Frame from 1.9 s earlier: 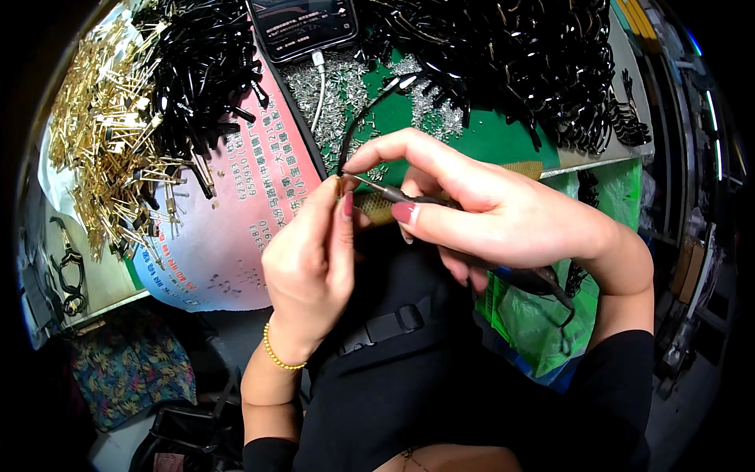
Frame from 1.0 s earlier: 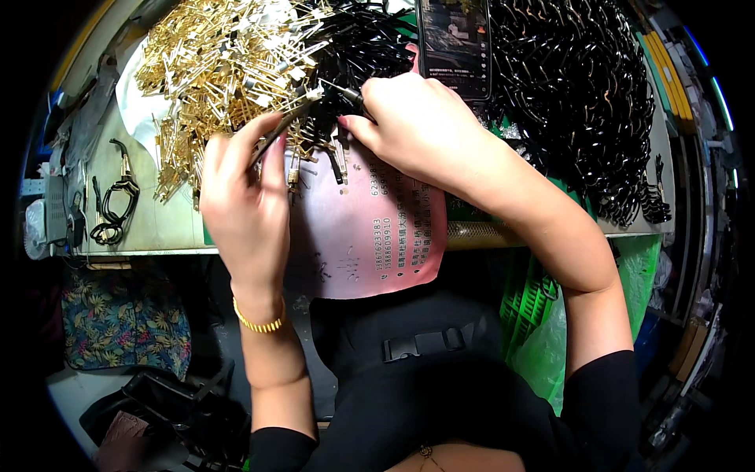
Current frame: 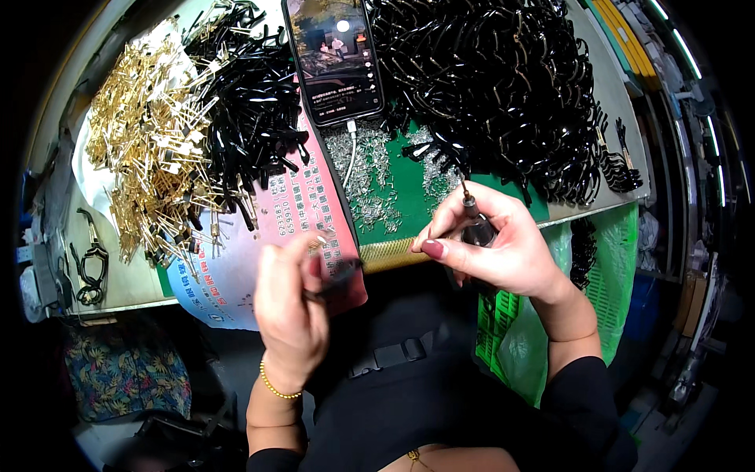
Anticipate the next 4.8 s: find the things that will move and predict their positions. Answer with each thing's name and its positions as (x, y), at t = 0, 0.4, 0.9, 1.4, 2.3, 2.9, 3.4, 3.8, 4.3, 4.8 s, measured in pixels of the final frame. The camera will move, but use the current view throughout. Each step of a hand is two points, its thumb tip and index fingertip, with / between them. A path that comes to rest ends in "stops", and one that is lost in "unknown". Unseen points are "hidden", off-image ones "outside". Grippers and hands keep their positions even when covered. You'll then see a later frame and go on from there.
electric screwdriver: (477, 230) (477, 256) (482, 242) hidden hidden (459, 273) (481, 303) hidden hidden hidden
black and gold temple arm: (336, 278) (376, 316) (364, 314) (387, 220) (326, 238) (341, 227) (270, 239) (216, 250) (233, 233) (221, 232)
black and gold temple arm: hidden (463, 236) (400, 303) (394, 169) (316, 190) (348, 168) (379, 199) (197, 200) stops
left hand: (309, 262)/(314, 239) (400, 287)/(398, 283) (378, 279)/(381, 271) (393, 246)/(401, 211) (347, 249)/(353, 231) (352, 242)/(365, 223) (353, 257)/(364, 222) (244, 237)/(256, 218) (258, 229)/(268, 209) (241, 252)/(254, 224)
right hand: (429, 247)/(433, 233) (429, 259)/(438, 250) (461, 253)/(464, 225) (477, 234)/(451, 208) (477, 231)/(451, 208) (417, 250)/(389, 219) (413, 268)/(399, 222) (592, 191)/(601, 169) (589, 154)/(591, 144) (509, 138)/(505, 141)

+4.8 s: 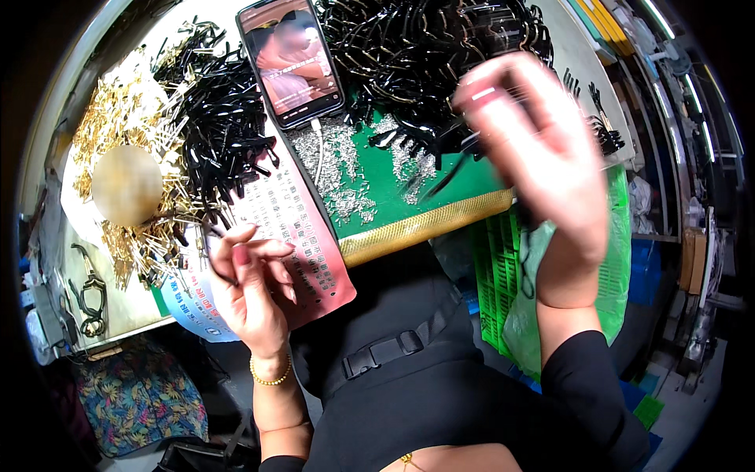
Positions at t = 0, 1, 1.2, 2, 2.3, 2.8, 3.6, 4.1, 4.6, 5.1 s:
electric screwdriver: hidden hidden hidden hidden hidden hidden hidden (418, 218) (384, 231) (380, 228)
black and gold temple arm: (206, 242) (353, 217) (351, 217) (340, 216) (225, 230) (208, 196) (261, 203) (262, 201) (284, 206) (296, 202)
black and gold temple arm: (177, 218) (348, 176) (222, 179) (306, 165) (177, 189) (165, 180) (217, 200) (214, 194) (241, 193) (263, 186)
black eyeglass frame front: (454, 159) (302, 241) (302, 241) (302, 241) (302, 241) (305, 240) (322, 298) stops
left hand: (227, 259)/(236, 231) (323, 233)/(339, 210) (284, 222)/(294, 202) (318, 235)/(325, 210) (249, 222)/(247, 196) (236, 187)/(237, 173) (276, 222)/(279, 210) (276, 224)/(276, 202) (287, 225)/(291, 214) (291, 223)/(297, 213)
right hand: (463, 108)/(462, 113) (431, 226)/(390, 204) (431, 224)/(391, 203) (432, 231)/(388, 211) (426, 236)/(385, 218) (420, 229)/(379, 209) (426, 228)/(384, 209) (426, 232)/(365, 215) (398, 249)/(334, 239) (391, 245)/(335, 237)

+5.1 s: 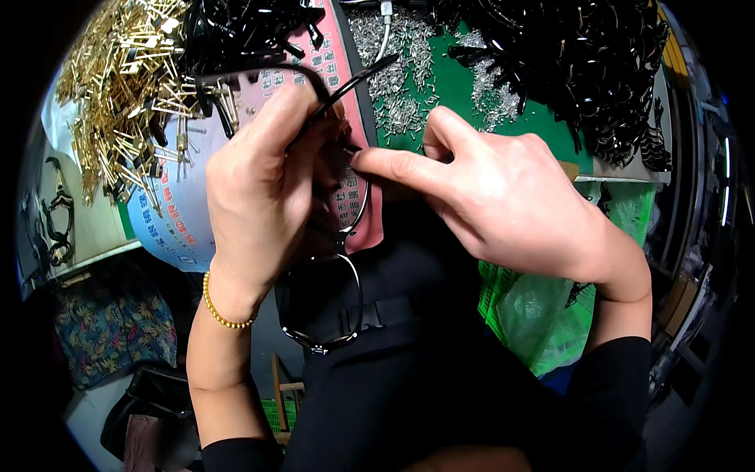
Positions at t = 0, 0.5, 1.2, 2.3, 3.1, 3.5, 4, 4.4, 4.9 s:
electric screwdriver: (440, 161) (436, 155) hidden hidden hidden hidden hidden (545, 180) hidden
black and gold temple arm: (333, 98) (334, 88) (334, 73) hidden (252, 292) (266, 297) (255, 297) (256, 280) hidden
black and gold temple arm: (289, 66) (290, 45) (291, 37) outside outside outside outside outside (74, 244)
black eyeglass frame front: (337, 243) (341, 241) (347, 237) (308, 142) (319, 96) (314, 98) (316, 97) (312, 102) (142, 233)
left hand: (317, 126)/(330, 112) (327, 126)/(331, 115) (316, 110)/(327, 94) (282, 267)/(270, 272) (315, 213)/(312, 208) (313, 220)/(307, 204) (304, 210)/(305, 207) (307, 203)/(299, 197) (125, 235)/(132, 218)
right hand: (444, 186)/(376, 157) (434, 176)/(369, 142) (418, 164)/(399, 113) (484, 192)/(429, 132) (428, 212)/(358, 187) (425, 212)/(359, 190) (413, 210)/(355, 187) (407, 198)/(393, 162) (495, 59)/(474, 34)

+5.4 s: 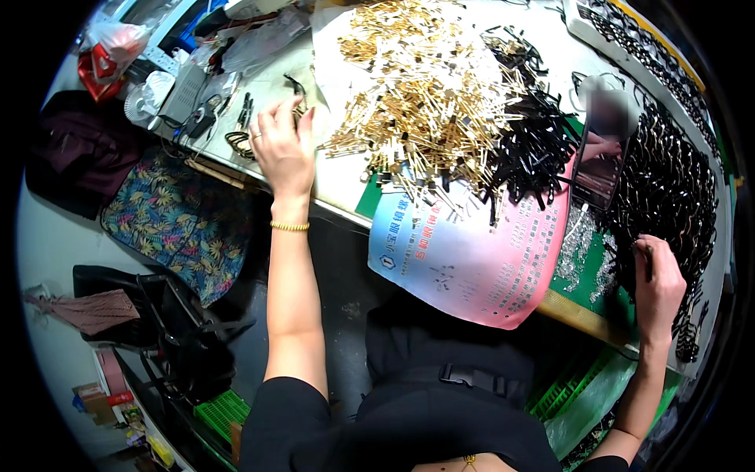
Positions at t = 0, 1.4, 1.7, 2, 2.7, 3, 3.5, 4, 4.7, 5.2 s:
electric screwdriver: hidden (590, 349) (573, 365) (610, 322) (598, 322) (592, 322) (589, 363) (597, 330) (605, 282) (610, 331)
black and gold temple arm: hidden (555, 336) (544, 354) (530, 286) (544, 247) (566, 257) (574, 273) (424, 195) (445, 161) hidden
left hand: (315, 116)/(302, 105) (536, 336)/(542, 328) (533, 357)/(537, 350) (521, 312)/(528, 306) (536, 286)/(540, 279) (539, 286)/(547, 281) (538, 293)/(555, 276) (451, 221)/(453, 204) (456, 165)/(447, 167) (550, 307)/(554, 276)
right hand: (643, 250)/(646, 245) (566, 347)/(570, 334) (557, 367)/(571, 357) (600, 329)/(611, 307) (594, 327)/(591, 298) (588, 320)/(582, 289) (579, 320)/(568, 299) (554, 186)/(561, 178) (586, 280)/(595, 277) (586, 324)/(588, 320)

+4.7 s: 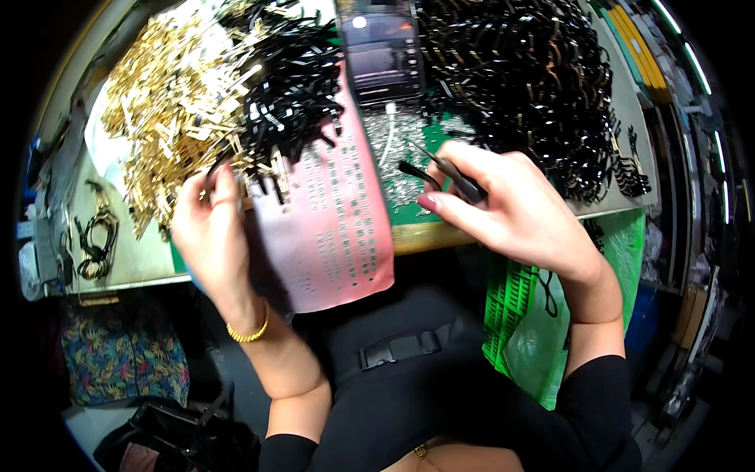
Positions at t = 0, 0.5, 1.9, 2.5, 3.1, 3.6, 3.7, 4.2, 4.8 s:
electric screwdriver: (462, 183) (509, 235) hidden hidden (482, 283) (492, 293) (430, 229) (426, 237) (422, 246)
black and gold temple arm: (215, 171) hidden (411, 253) (349, 293) (359, 277) (379, 278) (359, 271) (253, 232) (292, 271)
black and gold temple arm: (419, 175) hidden (456, 162) (394, 177) (385, 165) (399, 181) (393, 181) (357, 179) (307, 178)
black eyeglass frame front: hidden hidden hidden hidden hidden hidden hidden (608, 164) (379, 243)
left hand: (225, 168)/(223, 173) (401, 253)/(378, 220) (442, 218)/(441, 196) (394, 232)/(397, 214) (379, 221)/(384, 205) (373, 226)/(380, 202) (369, 222)/(375, 198) (299, 205)/(310, 190) (321, 218)/(324, 189)
right hand: (430, 197)/(446, 184) (466, 247)/(469, 238) (504, 224)/(486, 200) (500, 222)/(477, 195) (446, 243)/(412, 204) (431, 251)/(412, 216) (427, 260)/(417, 207) (607, 179)/(615, 163) (396, 260)/(388, 237)

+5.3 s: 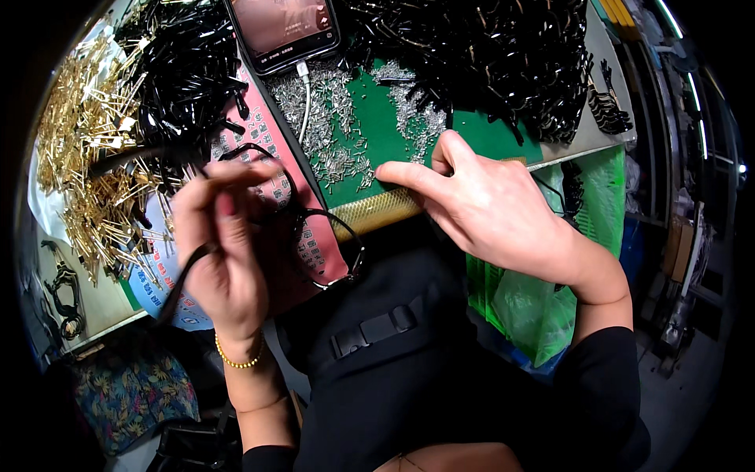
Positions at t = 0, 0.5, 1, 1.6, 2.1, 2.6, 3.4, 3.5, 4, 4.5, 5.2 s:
electric screwdriver: (377, 220) (387, 210) (395, 201) (382, 197) (371, 193) (364, 200) (408, 181) hidden hidden hidden hidden
black and gold temple arm: (189, 265) (135, 220) (213, 181) (236, 216) (233, 172) (243, 170) (127, 162) (110, 200) (156, 253) (276, 321) (236, 304)
black and gold temple arm: (147, 151) (109, 184) (191, 157) (206, 151) (220, 147) (223, 141) (140, 88) (140, 88) (140, 88) (133, 76) (135, 75)
black eyeglass frame front: (295, 212) (295, 212) (316, 285) (317, 290) (319, 287) (319, 287) (280, 192) (280, 192) (280, 192) (263, 160) (264, 162)
left hand: (225, 193)/(237, 166) (186, 179)/(176, 156) (255, 200)/(256, 176) (261, 213)/(275, 202) (270, 201)/(271, 193) (274, 198)/(274, 195) (173, 133)/(170, 100) (146, 170)/(148, 136) (220, 248)/(211, 235) (297, 257)/(288, 258) (274, 256)/(276, 253)
right hand: (434, 201)/(394, 170) (432, 193)/(384, 162) (407, 225)/(329, 208) (395, 221)/(322, 206) (380, 214)/(310, 199) (380, 205)/(309, 199) (423, 197)/(387, 165) (422, 196)/(384, 171) (422, 194)/(359, 173) (391, 241)/(322, 218) (377, 237)/(311, 234)

